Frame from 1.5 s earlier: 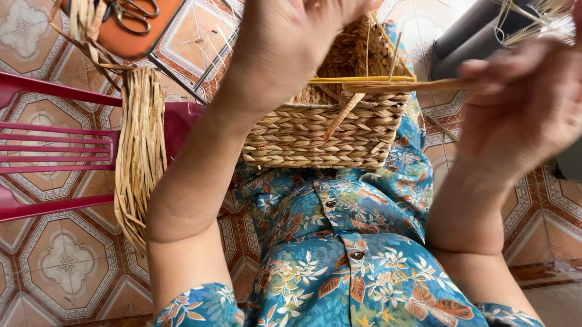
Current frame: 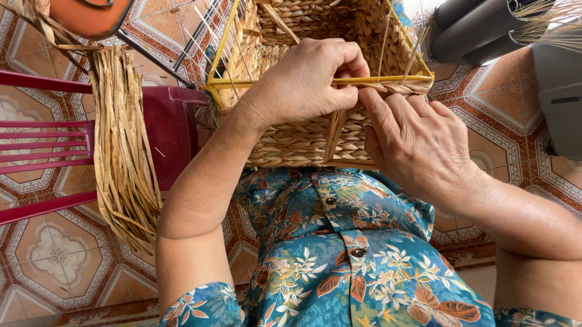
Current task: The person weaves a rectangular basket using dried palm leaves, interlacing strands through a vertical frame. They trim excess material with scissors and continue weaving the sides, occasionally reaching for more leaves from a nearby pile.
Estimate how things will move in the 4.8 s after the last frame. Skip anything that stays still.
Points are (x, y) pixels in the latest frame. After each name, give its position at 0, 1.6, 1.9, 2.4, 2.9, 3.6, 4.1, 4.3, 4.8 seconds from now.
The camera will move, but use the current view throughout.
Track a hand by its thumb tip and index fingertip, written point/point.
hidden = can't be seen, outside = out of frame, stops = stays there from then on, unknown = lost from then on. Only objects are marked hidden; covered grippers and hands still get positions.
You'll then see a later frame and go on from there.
dried palm leaf strand: (338, 123) (360, 118) (362, 100) (370, 75) (378, 48) hidden hidden hidden hidden
left hand: (358, 91)/(360, 75) (353, 84)/(367, 79) (347, 83)/(364, 80) (349, 80)/(366, 71) (338, 114)/(350, 97) (342, 98)/(344, 85) (350, 102)/(369, 80) (357, 104)/(372, 87) (355, 107)/(374, 94)
right hand: (377, 127)/(373, 85) (398, 76)/(382, 77) (356, 51)/(347, 44) unknown

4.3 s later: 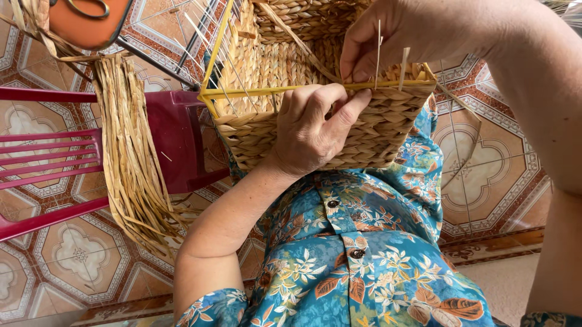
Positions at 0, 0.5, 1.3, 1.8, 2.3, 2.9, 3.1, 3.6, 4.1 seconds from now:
dried palm leaf strand: hidden hidden (397, 11) (393, 28) stops
left hand: (353, 107)/(367, 91) (352, 110)/(370, 97) (368, 81)/(364, 83) (368, 89)/(361, 83) (369, 83)/(363, 79) (363, 90)/(366, 79) (366, 88)/(364, 78) (366, 95)/(357, 74) (366, 90)/(364, 82)
right hand: (366, 74)/(358, 68) (369, 83)/(367, 75) (380, 74)/(375, 69) (373, 94)/(382, 85) (386, 94)/(389, 89) (390, 82)/(396, 77) (388, 87)/(397, 78) (383, 89)/(399, 77) (381, 95)/(384, 91)

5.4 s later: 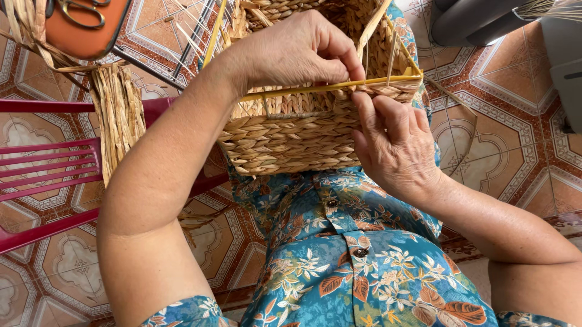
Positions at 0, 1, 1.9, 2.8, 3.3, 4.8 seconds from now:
woven rectangular basket with yellow frame: (311, 86) (311, 89) (315, 89) (313, 91) (311, 90) (326, 81)
left hand: (344, 79)/(359, 81) (349, 94)/(355, 95) (353, 94)/(357, 95) (353, 95)/(350, 96) (371, 81)/(368, 81) unknown
right hand: (362, 134)/(360, 95) (359, 117)/(364, 101) (359, 104)/(377, 101) (383, 98)/(394, 95) (429, 85)/(434, 86) (482, 76)/(478, 69)

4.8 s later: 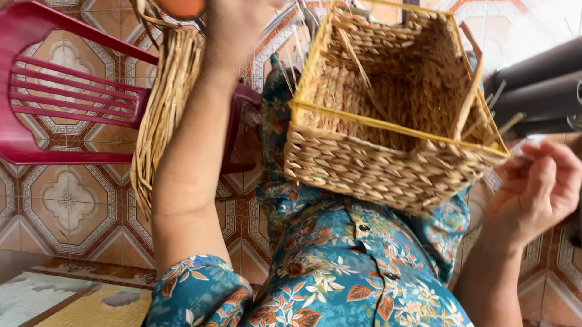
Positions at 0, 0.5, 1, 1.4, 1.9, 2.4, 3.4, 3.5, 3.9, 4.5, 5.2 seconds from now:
woven rectangular basket with yellow frame: (391, 114) (409, 132) (408, 138) (398, 105) (398, 105) (391, 110) (402, 111) (402, 111) (398, 109) (402, 103) (385, 100)
large metal scissors: hidden outside (213, 18) (227, 80) (544, 169) (543, 174) outside (559, 175) (449, 193) (437, 189) (422, 179)
right hand: (547, 159)/(544, 152) (508, 196)/(504, 199) (529, 199)/(535, 193) (453, 205)/(447, 176) (490, 210)/(507, 161) (518, 216)/(542, 163) (537, 184)/(576, 139) (513, 195)/(566, 152) (454, 209)/(461, 164) (456, 190)/(455, 164) (440, 186)/(451, 159)

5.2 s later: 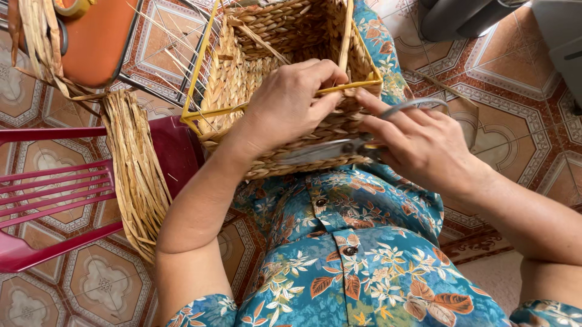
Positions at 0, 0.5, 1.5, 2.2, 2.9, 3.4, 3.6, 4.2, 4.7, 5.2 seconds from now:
woven rectangular basket with yellow frame: (284, 89) (287, 86) (297, 87) (290, 91) (294, 95) (295, 99) (305, 102) (318, 96) (316, 103) (314, 103)
large metal scissors: (356, 147) (432, 61) (429, 60) (437, 139) (424, 132) (452, 125) (445, 113) (459, 100) (452, 132) (355, 176)
left hand: (344, 94)/(340, 76) (357, 97)/(347, 74) (370, 88)/(363, 70) (368, 154)/(360, 132) (382, 144)/(378, 132) (239, 173)/(236, 176) (199, 158)/(176, 142) (245, 164)/(233, 127) (270, 169)/(252, 168) (267, 166)/(257, 167)
right hand: (379, 144)/(371, 118) (389, 100)/(418, 74) (387, 73)/(422, 44) (420, 141)/(446, 116) (428, 132)/(425, 116) (422, 133)/(451, 107) (413, 141)/(436, 104) (429, 101)/(449, 67) (435, 109)/(444, 82) (369, 202)/(348, 180)

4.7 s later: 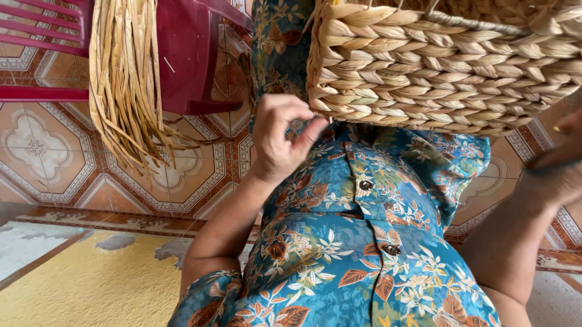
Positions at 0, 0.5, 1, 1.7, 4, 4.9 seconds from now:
woven rectangular basket with yellow frame: (441, 59) (440, 58) (436, 55) (444, 55) (449, 24) (444, 33)
large metal scissors: (557, 160) (411, 162) (390, 146) (380, 143) hidden hidden
left hand: (330, 116)/(311, 106) (326, 111)/(322, 107) (320, 116)/(314, 111) (308, 116)/(299, 113) outside outside
right hand: (564, 129)/(579, 102) (420, 195)/(395, 161) (401, 173)/(375, 156) (388, 171)/(366, 154) (530, 119)/(523, 121) (513, 105)/(507, 100)

